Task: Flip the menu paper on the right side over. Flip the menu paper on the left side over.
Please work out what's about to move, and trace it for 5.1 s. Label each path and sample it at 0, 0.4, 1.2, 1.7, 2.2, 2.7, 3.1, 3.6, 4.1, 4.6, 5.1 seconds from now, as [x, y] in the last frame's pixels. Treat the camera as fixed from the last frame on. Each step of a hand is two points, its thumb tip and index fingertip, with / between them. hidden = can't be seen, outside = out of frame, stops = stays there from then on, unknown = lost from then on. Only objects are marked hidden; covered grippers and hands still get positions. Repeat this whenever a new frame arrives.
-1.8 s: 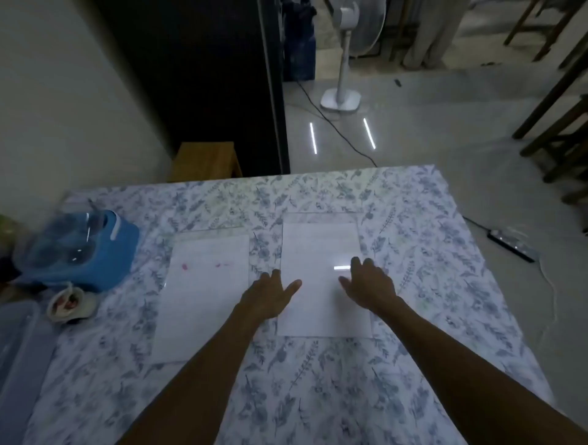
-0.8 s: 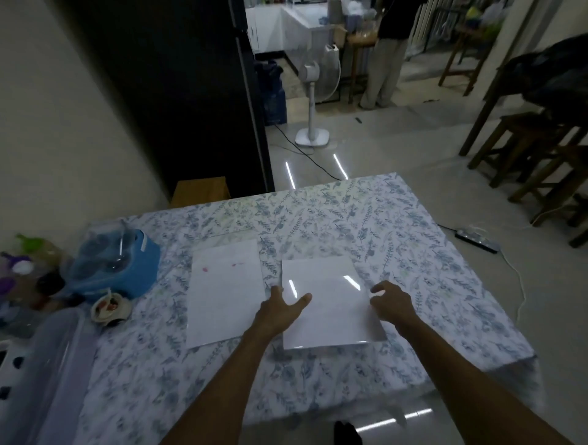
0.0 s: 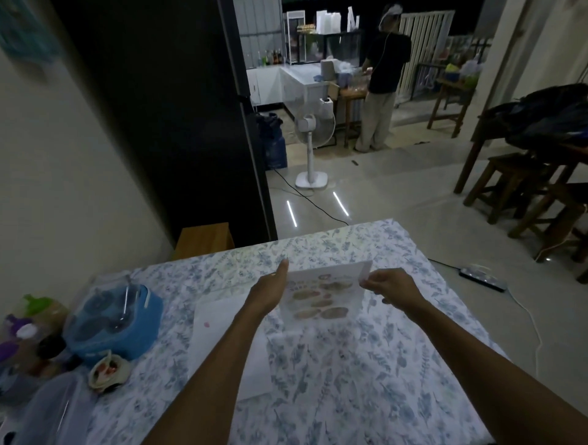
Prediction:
Thai food menu in clear stand: [322, 295] [319, 275] stops
Chinese food menu in clear stand: [225, 347] [225, 347] [225, 347] [225, 347] [225, 347] [227, 342] [224, 353] [201, 349] [197, 306] [201, 287] [203, 288]
left hand: [285, 254]/[287, 278] [280, 223]/[276, 252] [282, 227]/[269, 235] [198, 304]/[185, 308] [200, 361]/[184, 366] [195, 355]/[179, 362] [183, 371]/[175, 360] [143, 369]/[156, 365] [152, 304]/[154, 313] [160, 283]/[163, 298] [165, 287]/[162, 292]
right hand: [361, 281]/[362, 284] [350, 258]/[355, 261] [357, 271]/[370, 265] [272, 331]/[283, 328] [268, 363]/[273, 359] [264, 356]/[272, 364] [268, 349]/[262, 349] [239, 342]/[241, 338] [223, 283]/[235, 290] [224, 260]/[232, 266] [232, 278]/[240, 277]

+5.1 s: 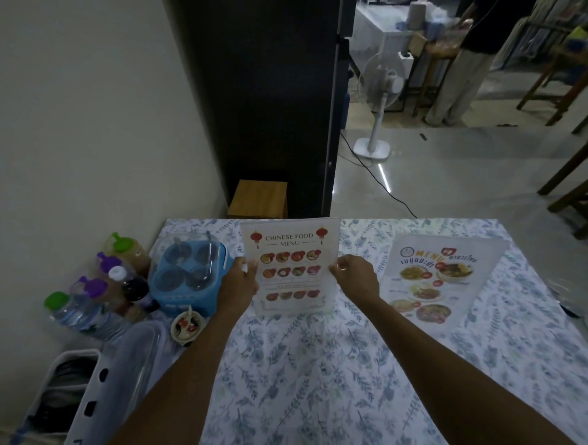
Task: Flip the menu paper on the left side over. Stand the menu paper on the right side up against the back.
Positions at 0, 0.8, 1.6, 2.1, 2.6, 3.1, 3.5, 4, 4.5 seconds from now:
Thai food menu in clear stand: [435, 282] [435, 282] [423, 281] [421, 281] [478, 251] [509, 211] [481, 195] [470, 191] [474, 190]
left hand: [258, 261]/[253, 264] [323, 298]/[310, 300] [416, 309]/[383, 284] [405, 305]/[386, 295] [453, 273]/[435, 257] [494, 232]/[468, 224] [472, 213]/[449, 214] [459, 215]/[443, 210] [466, 215]/[446, 200]
right hand: [331, 265]/[336, 264] [401, 311]/[406, 306] [460, 328]/[464, 306] [464, 318]/[459, 315] [525, 295]/[516, 291] [547, 245]/[540, 243] [517, 221]/[512, 223] [503, 220]/[503, 222] [510, 223]/[510, 219]

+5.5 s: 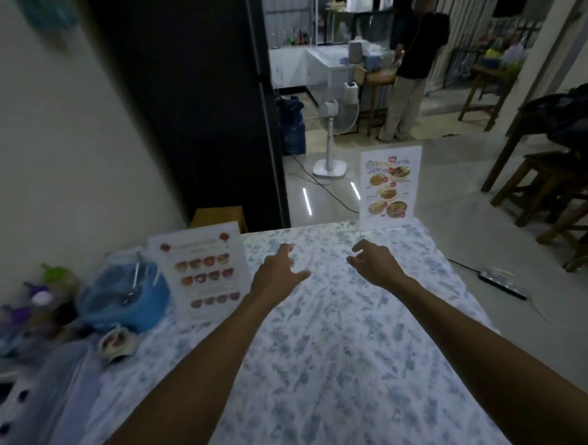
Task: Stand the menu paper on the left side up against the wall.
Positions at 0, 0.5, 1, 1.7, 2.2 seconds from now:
Chinese food menu in clear stand: [205, 273] [205, 273] [203, 273] [208, 214] [110, 219]
left hand: [315, 271]/[292, 247] [197, 314]/[176, 298] [188, 289]/[173, 284] [180, 222]/[176, 214] [91, 230]/[86, 225]
right hand: [348, 257]/[354, 252] [255, 296]/[267, 285] [246, 290]/[241, 286] [235, 240]/[237, 238] [146, 233]/[144, 233]

